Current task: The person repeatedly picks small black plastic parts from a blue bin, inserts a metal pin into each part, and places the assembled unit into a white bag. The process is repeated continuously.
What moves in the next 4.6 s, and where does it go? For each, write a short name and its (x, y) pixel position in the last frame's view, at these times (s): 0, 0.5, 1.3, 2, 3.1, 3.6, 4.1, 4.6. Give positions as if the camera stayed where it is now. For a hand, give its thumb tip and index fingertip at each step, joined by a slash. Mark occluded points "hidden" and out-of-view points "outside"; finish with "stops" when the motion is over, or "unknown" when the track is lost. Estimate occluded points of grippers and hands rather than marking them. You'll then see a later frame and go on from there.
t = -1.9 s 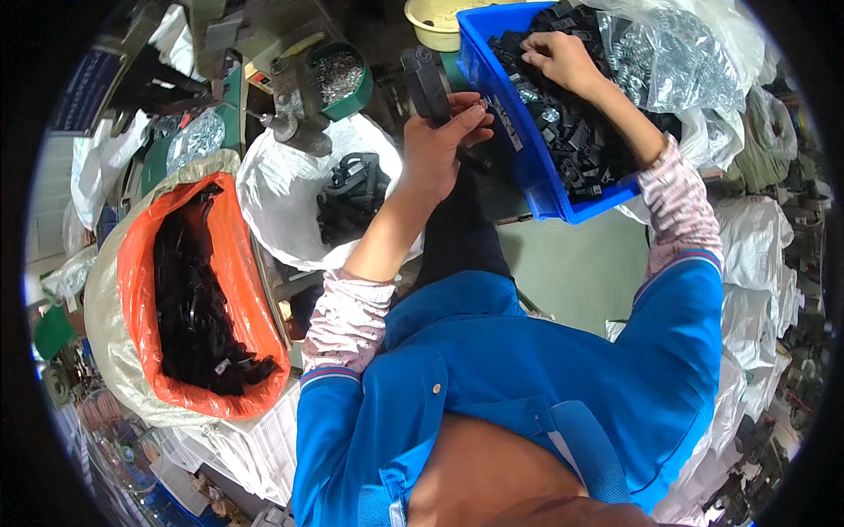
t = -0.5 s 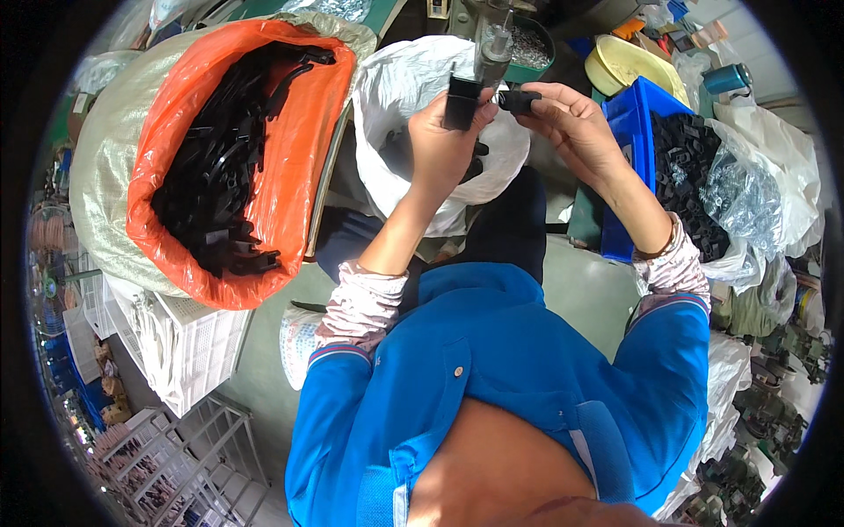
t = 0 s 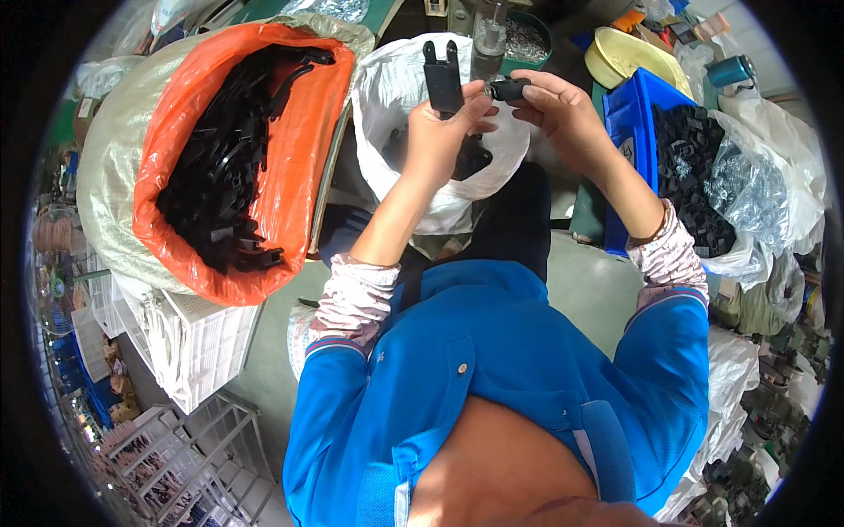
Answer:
curved black plastic handle: (446, 90) (459, 136) (473, 149) (468, 151) (471, 146) (407, 181) (423, 175) (427, 181)
small black plastic clip: (509, 90) (524, 72) (521, 93) (509, 105) (503, 119) (415, 141) (428, 130) (435, 138)
small metal spring: (489, 90) (502, 82) (505, 109) (497, 118) hidden hidden hidden hidden
left hand: (484, 100)/(481, 88) (467, 122)/(471, 104) (482, 140)/(489, 123) (479, 143)/(485, 129) (481, 150)/(471, 147) (406, 168)/(400, 170) (422, 157)/(416, 165) (426, 162)/(418, 173)
right hand: (529, 90)/(512, 77) (545, 64)/(532, 59) (533, 81)/(525, 80) (517, 90)/(514, 92) (551, 84)/(537, 82) (624, 79)/(628, 78) (629, 81)/(632, 78) (641, 65)/(645, 67)

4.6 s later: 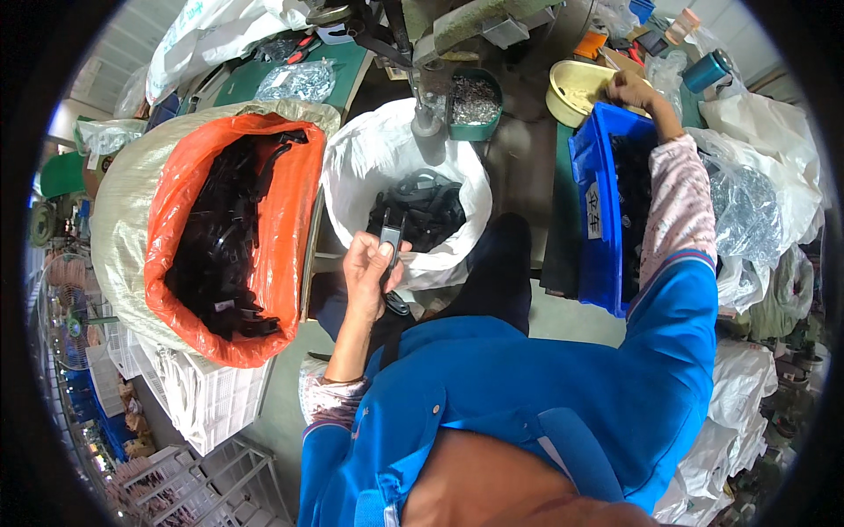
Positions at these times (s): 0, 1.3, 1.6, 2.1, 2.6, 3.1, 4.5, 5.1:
curved black plastic handle: (389, 261) (419, 181) (410, 146) (398, 111) (398, 113) (410, 114) hidden hidden
black plastic lever piece: hidden (465, 157) (450, 127) (453, 85) (445, 98) (445, 93) hidden hidden
curved black plastic handle: hidden hidden hidden hidden hidden hidden (207, 265) (413, 242)
left hand: (386, 244)/(381, 254) (427, 199)/(409, 198) (414, 165)/(399, 163) (410, 125)/(381, 122) (402, 130)/(391, 120) (410, 124)/(400, 106) (216, 262)/(200, 250) (433, 218)/(433, 204)
right hand: (606, 91)/(611, 92) (459, 169)/(444, 147) (447, 140)/(434, 115) (441, 103)/(440, 86) (468, 71)/(465, 70) (477, 89)/(486, 76) (413, 94)/(412, 86) (646, 250)/(635, 233)

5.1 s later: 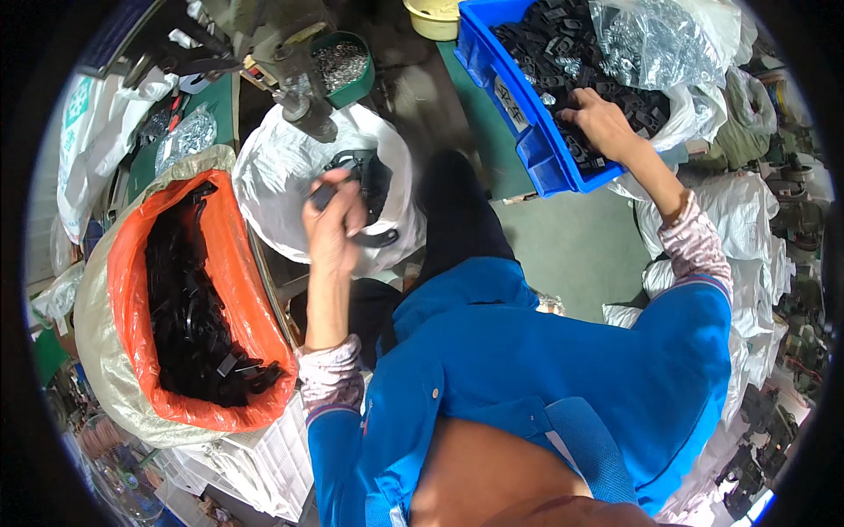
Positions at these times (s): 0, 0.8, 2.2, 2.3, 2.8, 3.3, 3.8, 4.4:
curved black plastic handle: (346, 221) (464, 108) (478, 70) (487, 64) (509, 72) (506, 77) (443, 115) (371, 172)
small black plastic clip: hidden hidden hidden hidden hidden hidden (459, 81) (369, 138)
small metal spring: hidden (577, 90) (550, 61) (551, 63) (551, 85) (558, 65) (499, 69) hidden
left hand: (353, 188)/(347, 176) (500, 116)/(495, 100) (513, 82)/(504, 66) (522, 79)/(513, 62) (547, 83)/(536, 72) (541, 89)/(529, 70) (469, 82)/(466, 70) (353, 127)/(350, 124)
right hand: (584, 118)/(565, 107) (580, 91)/(574, 81) (554, 66)/(542, 61) (556, 68)/(543, 64) (558, 78)/(546, 69) (567, 71)/(559, 57) (510, 74)/(500, 60) (390, 136)/(385, 122)

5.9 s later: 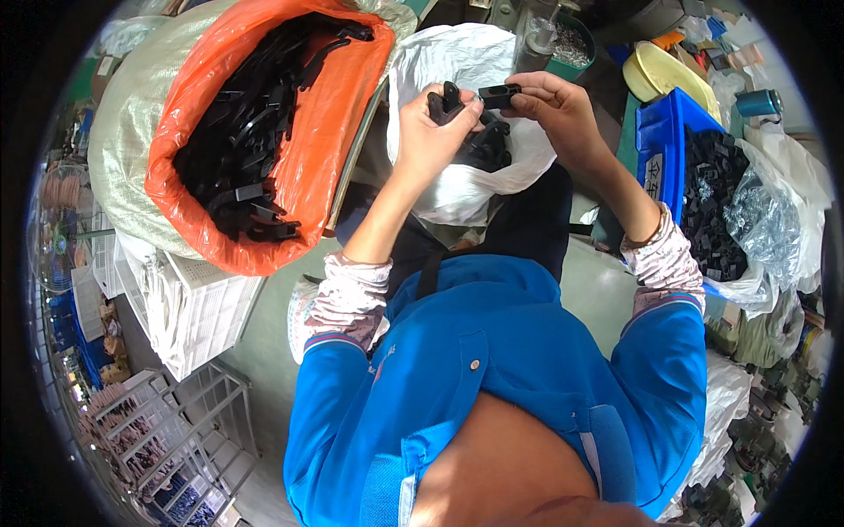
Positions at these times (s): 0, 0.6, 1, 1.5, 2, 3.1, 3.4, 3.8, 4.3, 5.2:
curved black plastic handle: (448, 111) (462, 159) (472, 161) (484, 167) (504, 126) (483, 141) (488, 134) (538, 86) (511, 86) (529, 19)
small black plastic clip: (498, 96) (517, 96) (527, 87) (521, 111) (529, 107) (496, 120) (498, 116) hidden hidden hidden
black plastic lever piece: hidden hidden hidden hidden hidden hidden (679, 68) (625, 72) (568, 71) (573, 20)
left hand: (475, 105)/(473, 102) (471, 111)/(475, 106) (496, 139)/(505, 120) (509, 148)/(514, 126) (521, 131)/(506, 116) (491, 144)/(469, 149) (496, 136)/(473, 143) (539, 108)/(517, 105) (517, 108)/(497, 103) (532, 33)/(500, 17)
right hand: (517, 99)/(506, 83) (536, 92)/(522, 80) (547, 79)/(535, 67) (534, 100)/(527, 91) (543, 113)/(532, 109) (655, 90)/(655, 79) (676, 78)/(674, 70) (623, 81)/(610, 51) (569, 81)/(561, 61) (566, 26)/(560, 16)

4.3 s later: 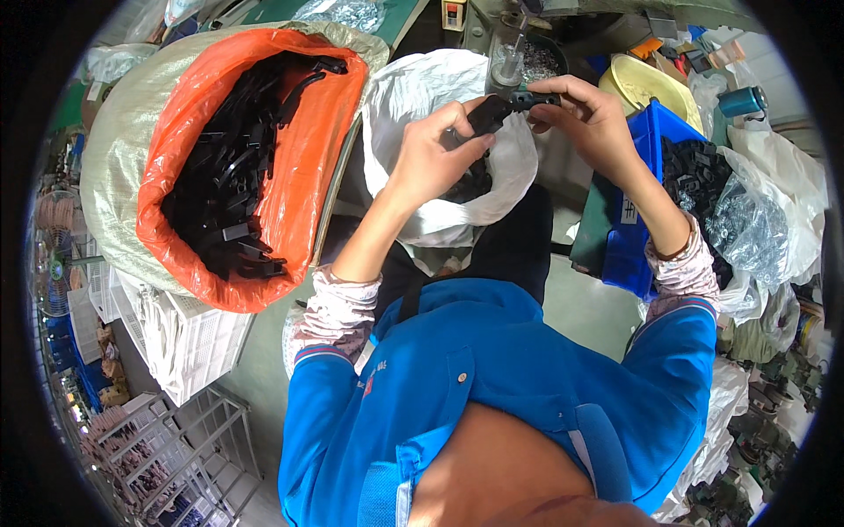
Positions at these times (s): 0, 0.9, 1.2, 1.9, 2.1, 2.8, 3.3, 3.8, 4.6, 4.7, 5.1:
curved black plastic handle: (480, 120) (494, 50) (487, 52) (481, 53) (483, 53) (399, 133) hidden hidden hidden hidden hidden
black plastic lever piece: (537, 100) (542, 45) (538, 47) (534, 56) (537, 56) (425, 72) hidden hidden hidden hidden hidden
curved black plastic handle: hidden hidden hidden hidden hidden hidden hidden (234, 190) (553, 197) (595, 203) (608, 236)
small black plastic clip: hidden hidden hidden hidden hidden hidden hidden hidden (650, 255) (660, 253) (634, 264)
left hand: (486, 142)/(466, 139) (499, 64)/(465, 51) (492, 68)/(464, 53) (481, 70)/(462, 56) (481, 70)/(464, 56) (404, 119)/(403, 120) (270, 164)/(257, 149) (215, 197)/(216, 185) (552, 218)/(561, 193) (588, 228)/(595, 206) (629, 246)/(632, 242)
right hand: (538, 111)/(529, 90) (534, 53)/(528, 41) (527, 56)/(524, 48) (526, 66)/(526, 50) (530, 64)/(530, 47) (538, 42)/(538, 38) (544, 34)/(540, 24) (533, 109)/(533, 99) (641, 261)/(650, 247) (652, 257)/(660, 246) (635, 271)/(652, 262)

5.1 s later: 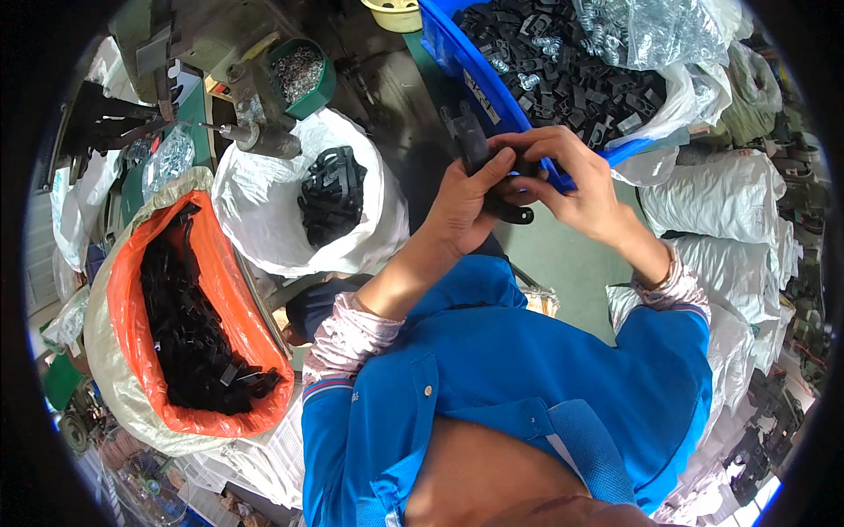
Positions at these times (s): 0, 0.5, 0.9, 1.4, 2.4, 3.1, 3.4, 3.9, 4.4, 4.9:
curved black plastic handle: (476, 158) (437, 96) (494, 72) (485, 68) (493, 69) (498, 72) (480, 75) (457, 101) (369, 122) (359, 141)
small black plastic clip: (525, 163) (473, 138) hidden hidden hidden hidden hidden (494, 125) (404, 116) (389, 131)
small metal spring: hidden (541, 62) (532, 92) (538, 89) (537, 90) (538, 87) (545, 82) (526, 74) (430, 90) hidden
left hand: (502, 151)/(513, 139) (478, 107)/(481, 97) (533, 97)/(527, 84) (529, 81)/(528, 88) (531, 85)/(531, 79) (531, 87)/(529, 83) (521, 80)/(518, 91) (490, 100)/(496, 82) (413, 134)/(397, 92) (396, 151)/(378, 120)
right hand: (531, 170)/(538, 148) (543, 72)/(534, 67) (544, 92)/(537, 84) (546, 86)/(539, 75) (549, 84)/(543, 95) (549, 84)/(539, 92) (553, 87)/(550, 69) (534, 79)/(523, 61) (443, 87)/(435, 84) (395, 127)/(371, 119)

